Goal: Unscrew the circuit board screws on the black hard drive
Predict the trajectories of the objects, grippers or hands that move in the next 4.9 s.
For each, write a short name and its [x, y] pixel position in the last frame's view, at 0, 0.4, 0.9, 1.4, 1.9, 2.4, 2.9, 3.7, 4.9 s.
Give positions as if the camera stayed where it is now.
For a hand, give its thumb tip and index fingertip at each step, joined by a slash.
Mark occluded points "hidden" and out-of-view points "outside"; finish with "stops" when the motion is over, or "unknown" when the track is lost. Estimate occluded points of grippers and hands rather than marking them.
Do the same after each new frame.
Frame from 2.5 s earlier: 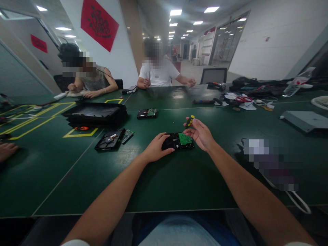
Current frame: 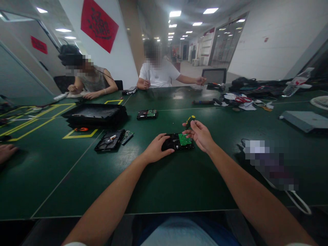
right hand: [191, 121]/[188, 122] [193, 120]/[187, 120] [191, 120]/[188, 122] [191, 121]/[189, 122] [190, 122]/[189, 121] [191, 121]/[189, 118] [191, 121]/[188, 119] [186, 130]/[194, 113] [186, 129]/[193, 113]

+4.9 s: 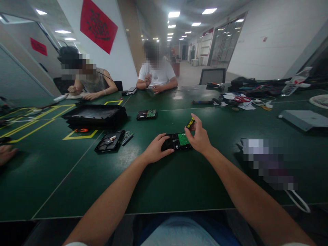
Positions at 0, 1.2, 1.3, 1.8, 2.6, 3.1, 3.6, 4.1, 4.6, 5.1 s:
left hand: [172, 150]/[170, 137] [172, 151]/[170, 137] [172, 151]/[171, 137] [172, 152]/[170, 136] [161, 138]/[163, 139] [166, 137]/[159, 149] [161, 137]/[161, 149] [161, 138]/[163, 146] [159, 139]/[163, 138] [159, 138]/[163, 132]

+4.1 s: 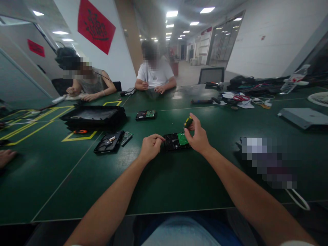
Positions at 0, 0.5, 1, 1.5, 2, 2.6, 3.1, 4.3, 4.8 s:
left hand: [160, 139]/[163, 147] [158, 140]/[163, 138] [159, 138]/[162, 132] [153, 140]/[155, 139] [155, 146]/[159, 147] [175, 151]/[179, 142] stops

